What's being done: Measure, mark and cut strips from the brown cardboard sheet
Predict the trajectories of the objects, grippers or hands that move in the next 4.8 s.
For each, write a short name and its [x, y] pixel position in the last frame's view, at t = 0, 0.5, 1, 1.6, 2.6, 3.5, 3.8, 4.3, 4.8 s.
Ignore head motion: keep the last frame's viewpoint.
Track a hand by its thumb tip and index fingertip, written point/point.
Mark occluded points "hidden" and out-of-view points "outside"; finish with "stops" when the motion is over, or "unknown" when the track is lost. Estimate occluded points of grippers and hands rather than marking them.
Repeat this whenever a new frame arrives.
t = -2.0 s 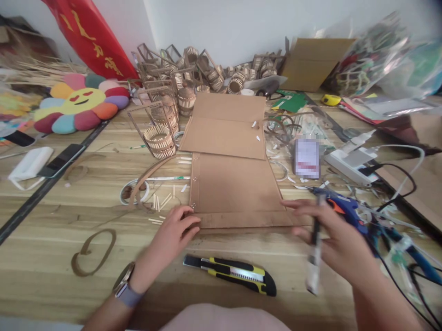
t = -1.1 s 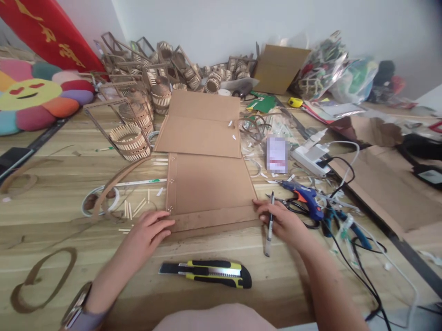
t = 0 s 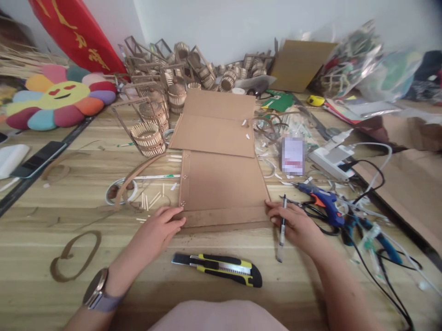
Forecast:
black and clear pen: [282, 229] [282, 228] [282, 229] [283, 229] [284, 229] [284, 229] [284, 229] [317, 250] [273, 243]
left hand: [177, 224]/[186, 223] [205, 218]/[222, 224] [233, 213]/[247, 223] [238, 212]/[258, 224] [224, 211]/[261, 225] [217, 214]/[260, 226] stops
right hand: [275, 216]/[269, 220] [274, 215]/[269, 220] [274, 216]/[269, 219] [274, 217]/[267, 217] [274, 216]/[269, 219] [278, 218]/[269, 220] [277, 218]/[270, 220] [276, 228]/[265, 231] [244, 229]/[241, 232]

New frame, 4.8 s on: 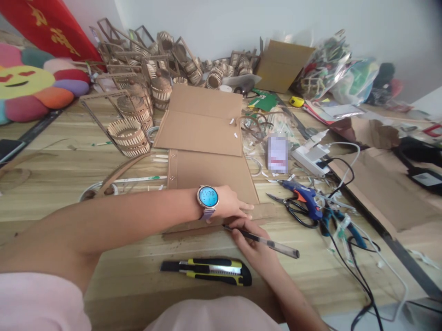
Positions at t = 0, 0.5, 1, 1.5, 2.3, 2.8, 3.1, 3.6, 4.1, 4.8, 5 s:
black and clear pen: [262, 241] [258, 241] [277, 236] [317, 243] [287, 251] [221, 248] [215, 248] [294, 241] [218, 256] [195, 254] [193, 253]
left hand: [207, 215]/[248, 225] [207, 214]/[250, 223] [206, 219]/[248, 224] [206, 214]/[249, 222] [184, 219]/[219, 229] stops
right hand: [234, 230]/[231, 232] [232, 230]/[228, 232] [248, 225]/[244, 228] [291, 218]/[286, 212] [256, 221]/[249, 212] [200, 238]/[199, 239] [196, 238]/[194, 240] [265, 226]/[267, 230] [194, 248]/[188, 250] [175, 245]/[169, 243] [175, 244]/[169, 245]

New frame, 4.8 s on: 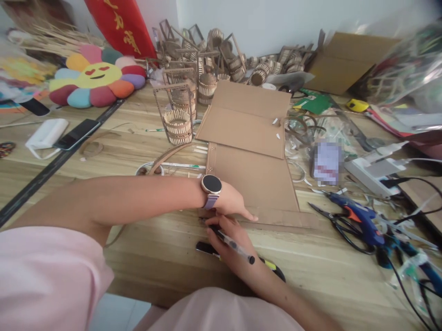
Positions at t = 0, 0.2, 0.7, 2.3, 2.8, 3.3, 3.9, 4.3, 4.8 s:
black and clear pen: [231, 244] [229, 242] [292, 244] [269, 186] stops
long brown cardboard strip: [264, 216] [264, 216] [264, 216] [273, 224] [279, 178] [273, 179] stops
yellow and black utility knife: [241, 260] [241, 260] [241, 260] [241, 260] [241, 260] [241, 261] [287, 263] [287, 278] [292, 277]
left hand: [224, 209]/[255, 222] [225, 209]/[254, 222] [219, 210]/[252, 223] [234, 219]/[238, 211] [239, 176]/[242, 174] [211, 188]/[214, 189] [211, 189]/[213, 191] [210, 190]/[212, 192] [225, 227]/[230, 215]
right hand: [212, 230]/[207, 227] [212, 230]/[206, 229] [264, 229]/[261, 231] unknown

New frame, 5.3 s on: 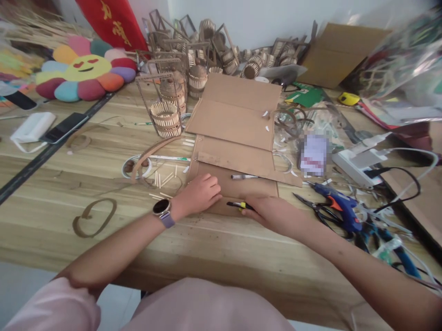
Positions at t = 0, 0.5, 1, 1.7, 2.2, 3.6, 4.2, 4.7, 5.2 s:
yellow and black utility knife: [257, 211] [249, 211] [265, 228] [253, 214] [247, 213] [245, 212] [249, 211] [254, 213] [264, 214]
left hand: [221, 196]/[212, 196] [222, 192]/[219, 189] [223, 192]/[220, 189] [223, 191]/[224, 183] stops
right hand: [244, 209]/[248, 211] [237, 211]/[243, 210] [251, 224]/[243, 216] [239, 214]/[240, 213] [233, 212]/[233, 209] [249, 210]/[233, 209] [251, 212]/[239, 212] [254, 211]/[245, 212] [264, 210]/[254, 212]

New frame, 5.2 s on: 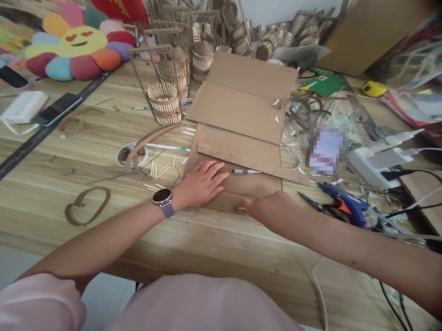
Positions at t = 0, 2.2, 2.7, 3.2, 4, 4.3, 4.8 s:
yellow and black utility knife: [265, 212] [314, 226] [316, 228] [317, 228] [318, 227] [319, 228] [258, 216]
right hand: [266, 208]/[254, 209] [300, 218]/[298, 221] [298, 222]/[297, 222] [299, 221]/[300, 225] [300, 222]/[301, 226] [303, 223]/[306, 225] [240, 212]/[244, 209]

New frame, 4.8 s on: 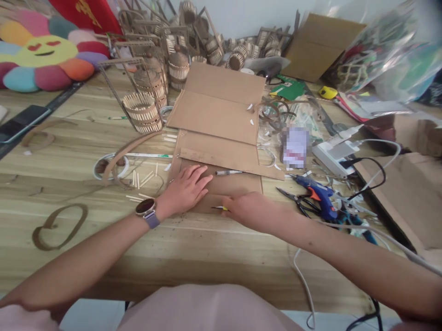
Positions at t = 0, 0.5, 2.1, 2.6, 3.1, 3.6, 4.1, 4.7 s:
yellow and black utility knife: [242, 213] [234, 211] [273, 214] [290, 216] [294, 216] [250, 212] [228, 210] [219, 208]
left hand: [207, 189]/[210, 178] [206, 189]/[210, 177] [206, 190]/[210, 178] [206, 190]/[210, 178] [206, 190]/[211, 178] [202, 183]/[208, 177] [194, 182]/[200, 175] [194, 181]/[200, 175]
right hand: [225, 212]/[230, 208] [221, 208]/[222, 207] [265, 209]/[262, 210] [278, 210]/[278, 211] [284, 213]/[285, 212] [232, 210]/[238, 208] [211, 210]/[217, 206] [210, 206]/[209, 206]

